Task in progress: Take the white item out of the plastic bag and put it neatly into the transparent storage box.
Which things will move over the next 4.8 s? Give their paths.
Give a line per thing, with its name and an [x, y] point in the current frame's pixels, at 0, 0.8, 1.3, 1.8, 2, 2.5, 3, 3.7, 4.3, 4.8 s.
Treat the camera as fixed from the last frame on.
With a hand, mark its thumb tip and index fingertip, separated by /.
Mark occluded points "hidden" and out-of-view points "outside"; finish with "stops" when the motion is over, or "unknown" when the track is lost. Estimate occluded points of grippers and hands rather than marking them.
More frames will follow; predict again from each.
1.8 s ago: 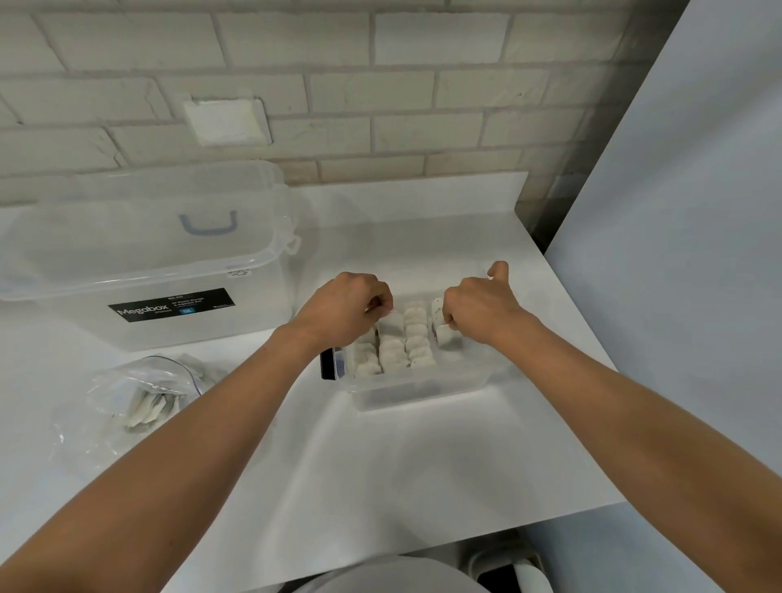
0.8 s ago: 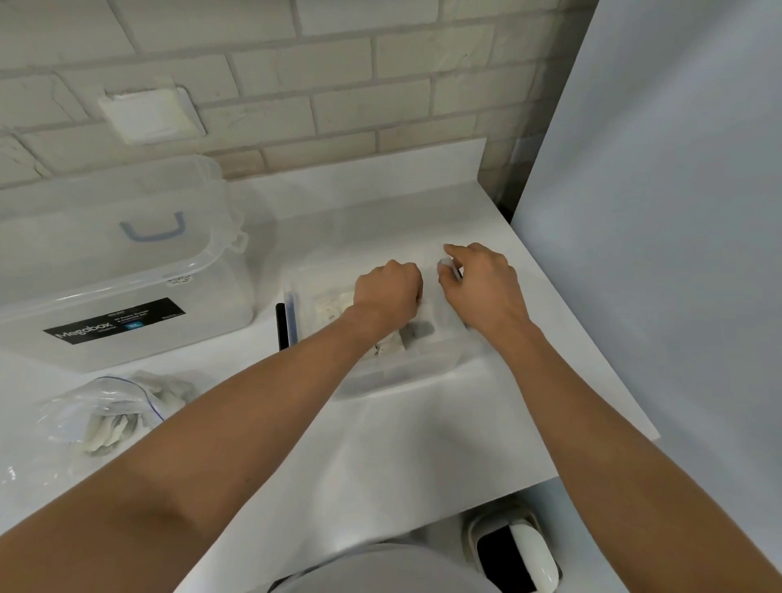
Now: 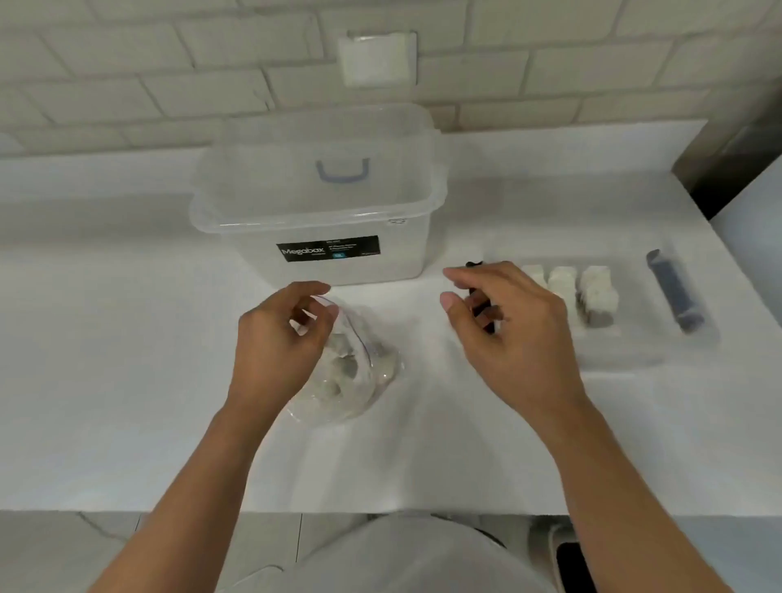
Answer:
clear plastic zip bag: [342, 373] [320, 356] [321, 370] [321, 370] [334, 359] [347, 363] [360, 368] stops
small white sachet: hidden hidden [320, 348] [317, 344] [329, 350] [341, 359] [296, 370] [305, 363] [348, 331] [649, 241]
small white sachet: hidden hidden hidden hidden hidden hidden [275, 339] [280, 334] [286, 329] [546, 228]
left hand: [329, 308]/[331, 293] [338, 388]/[339, 365] [300, 348]/[308, 360] [307, 374]/[315, 362] [339, 386]/[338, 364] [312, 367]/[312, 368] [285, 354]/[287, 331] [278, 325]/[284, 320] [287, 305]/[299, 309] [545, 196]/[552, 200]
right hand: [453, 294]/[450, 271] [341, 392]/[355, 372] [337, 354]/[327, 342] [332, 332]/[326, 334] [343, 336]/[339, 337] [359, 341]/[356, 343] [312, 355]/[305, 357] [325, 351]/[315, 351] [373, 316]/[363, 314] [682, 225]/[669, 224]

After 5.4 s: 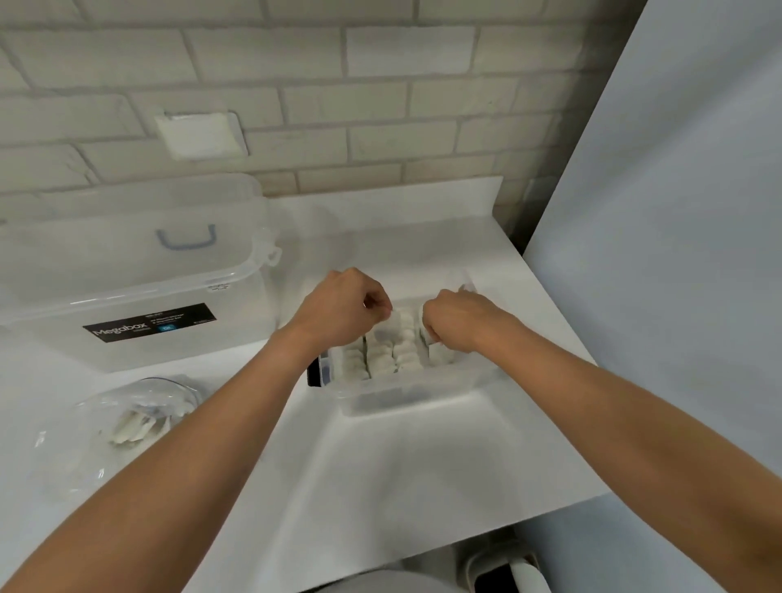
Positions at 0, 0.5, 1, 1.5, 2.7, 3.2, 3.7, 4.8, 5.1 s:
clear plastic zip bag: [116, 430] [116, 430] [116, 430] [116, 430] [144, 448] [131, 476] [155, 452] [128, 419] [128, 419]
small white sachet: [386, 326] [417, 337] [442, 352] [440, 348] hidden hidden hidden hidden hidden
small white sachet: hidden hidden hidden hidden hidden [133, 452] [177, 445] [166, 440] [123, 458]
small white sachet: hidden hidden hidden hidden hidden hidden hidden [141, 424] [114, 434]
left hand: [382, 308]/[389, 313] [411, 319]/[419, 322] [437, 337]/[443, 339] [366, 297]/[371, 302] [146, 473]/[131, 473] [123, 478]/[121, 455] [140, 430]/[169, 400] [118, 427]/[137, 421] [98, 439]/[115, 428]
right hand: [464, 323]/[450, 332] [464, 291]/[452, 290] [476, 286]/[480, 298] [465, 286]/[472, 280] [156, 487]/[176, 457] [135, 452]/[133, 446] [184, 436]/[184, 432] [176, 434]/[172, 431] [123, 457]/[114, 459]

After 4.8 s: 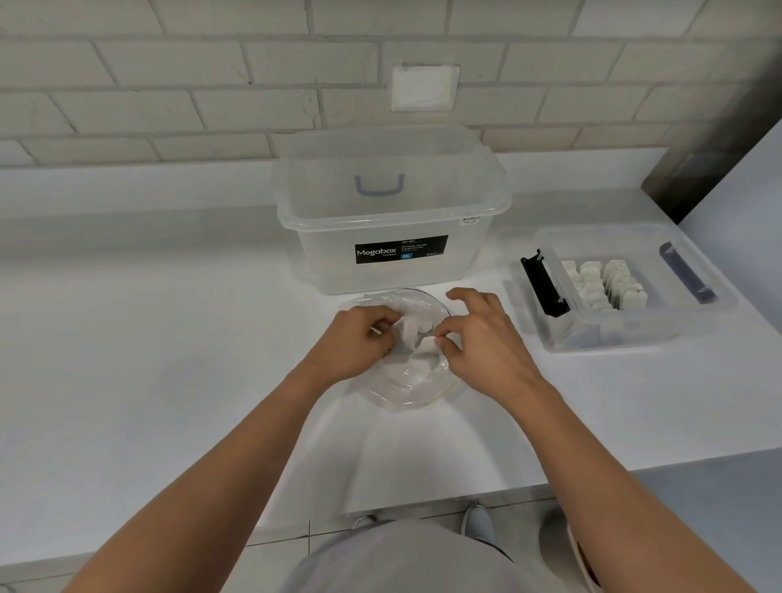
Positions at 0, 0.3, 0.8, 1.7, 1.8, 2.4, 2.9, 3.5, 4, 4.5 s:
small white sachet: [428, 346] [412, 353] [417, 357] [727, 236] [744, 246] [738, 252] [676, 286] [684, 287] [691, 288] hidden
small white sachet: [409, 330] [403, 333] [410, 328] [654, 231] [678, 251] [650, 298] hidden hidden hidden hidden
left hand: [392, 331]/[404, 328] [387, 336]/[406, 327] [403, 319]/[409, 326] [643, 225]/[646, 229] [669, 241]/[672, 244] [630, 298]/[647, 296] [621, 260]/[617, 255] [560, 250]/[541, 241] [563, 259]/[551, 237] [380, 347]/[383, 336]
right hand: [443, 340]/[435, 338] [419, 350]/[410, 351] [424, 341]/[418, 343] [758, 233]/[746, 233] [781, 241]/[768, 239] [766, 243]/[756, 244] [691, 274]/[684, 276] [670, 286]/[670, 289] [684, 248]/[680, 239] [423, 345]/[413, 341]

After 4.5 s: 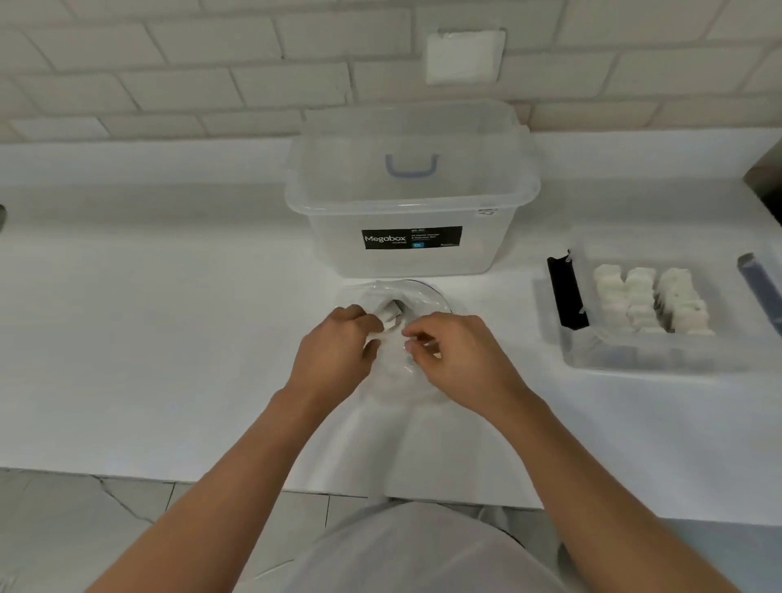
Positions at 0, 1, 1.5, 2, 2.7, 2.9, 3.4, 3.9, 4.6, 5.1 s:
clear plastic zip bag: [397, 336] [381, 327] [369, 341] [376, 345] [382, 336] stops
small white sachet: hidden hidden hidden [369, 340] [379, 330] [389, 329] [439, 313] [465, 299] [772, 277] [725, 270]
small white sachet: hidden hidden hidden hidden [356, 323] [359, 329] [402, 289] [436, 255] hidden hidden
left hand: [373, 338]/[380, 326] [366, 318]/[341, 294] [340, 305]/[342, 314] [346, 322]/[343, 296] [346, 314]/[349, 312] [350, 328]/[346, 327] [388, 272]/[397, 271] [422, 242]/[430, 243] [615, 247]/[621, 253] [582, 248]/[608, 257]
right hand: [411, 342]/[403, 336] [386, 352]/[379, 325] [354, 352]/[362, 321] [398, 353]/[390, 349] [399, 325]/[389, 321] [409, 319]/[396, 313] [456, 302]/[448, 299] [486, 291]/[482, 281] outside [762, 259]/[755, 252]

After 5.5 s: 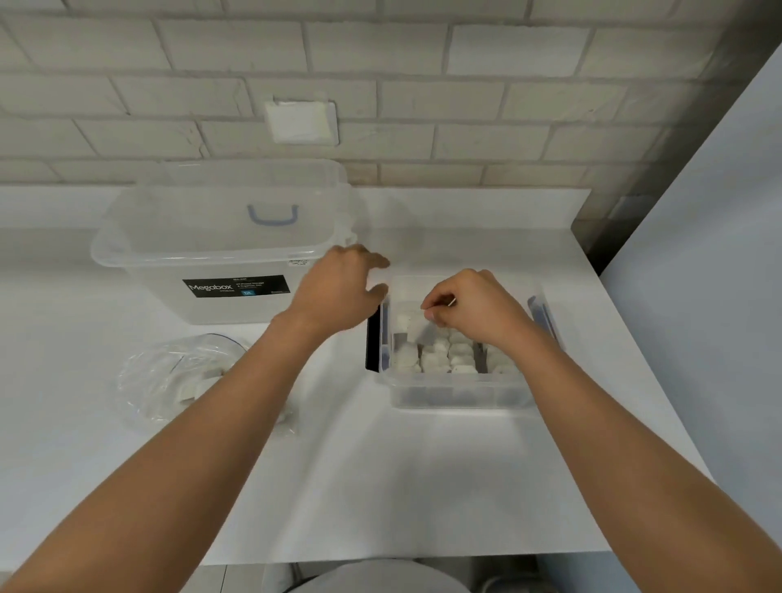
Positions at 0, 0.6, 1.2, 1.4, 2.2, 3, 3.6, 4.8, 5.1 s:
clear plastic zip bag: [183, 379] [183, 379] [183, 379] [183, 379] [193, 395] [189, 398] [174, 385] stops
small white sachet: [422, 328] [406, 320] [406, 326] [408, 328] hidden hidden hidden hidden hidden
small white sachet: hidden hidden hidden hidden [172, 388] [164, 378] [164, 393] [400, 319] [400, 323]
small white sachet: hidden hidden hidden hidden hidden [189, 407] [177, 397] [389, 289] [387, 290]
left hand: [381, 282]/[387, 261] [381, 319]/[384, 289] [382, 318]/[385, 288] [375, 319]/[378, 291] [180, 416]/[186, 406] [163, 418]/[184, 398] [162, 391]/[171, 385] [379, 269]/[391, 267] [376, 272]/[385, 270]
right hand: [431, 311]/[424, 309] [413, 307]/[406, 304] [408, 305]/[414, 302] [416, 307]/[424, 298] [221, 393]/[220, 385] [216, 375]/[219, 374] [219, 385]/[214, 397] [432, 309]/[423, 311] [416, 317]/[413, 317]

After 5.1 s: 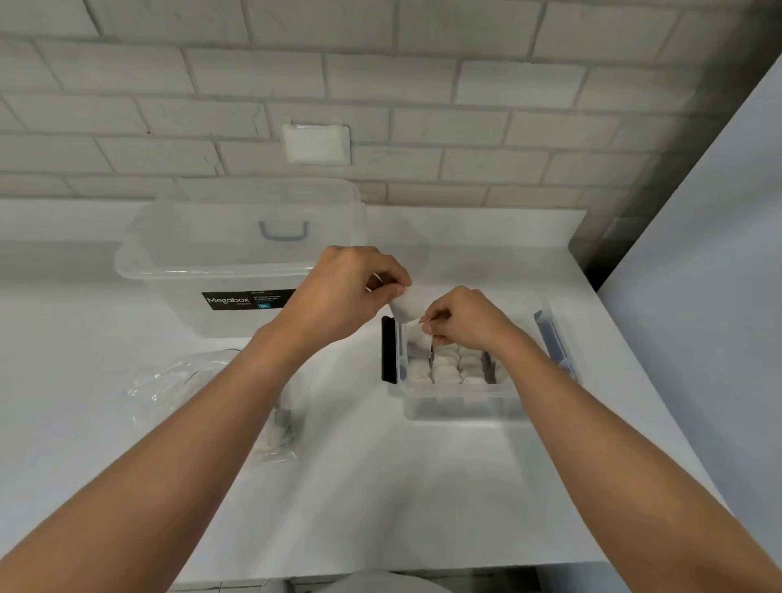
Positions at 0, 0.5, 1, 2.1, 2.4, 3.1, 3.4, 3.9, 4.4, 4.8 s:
clear plastic zip bag: [195, 397] [195, 397] [195, 397] [195, 397] [195, 397] [193, 404] [186, 404] [207, 400] [178, 427] [178, 427]
small white sachet: [408, 303] [434, 324] [420, 350] hidden hidden hidden hidden hidden hidden hidden
small white sachet: hidden hidden hidden hidden hidden hidden [188, 384] [218, 380] [154, 389] [197, 382]
small white sachet: hidden hidden hidden hidden hidden hidden hidden [193, 407] [147, 361] [185, 358]
left hand: [397, 286]/[406, 284] [430, 310]/[438, 310] [412, 318]/[420, 322] [235, 356]/[242, 339] [180, 428]/[187, 412] [170, 449]/[188, 382] [174, 411]/[186, 388] [196, 413]/[185, 414] [132, 374]/[137, 363] [172, 358]/[183, 347]
right hand: [429, 330]/[426, 330] [444, 316]/[448, 307] [546, 314]/[549, 298] [393, 330]/[394, 310] [219, 402]/[217, 390] [185, 402]/[200, 391] [205, 380]/[208, 386] [230, 377]/[221, 359] [166, 384]/[164, 379] [211, 372]/[197, 367]

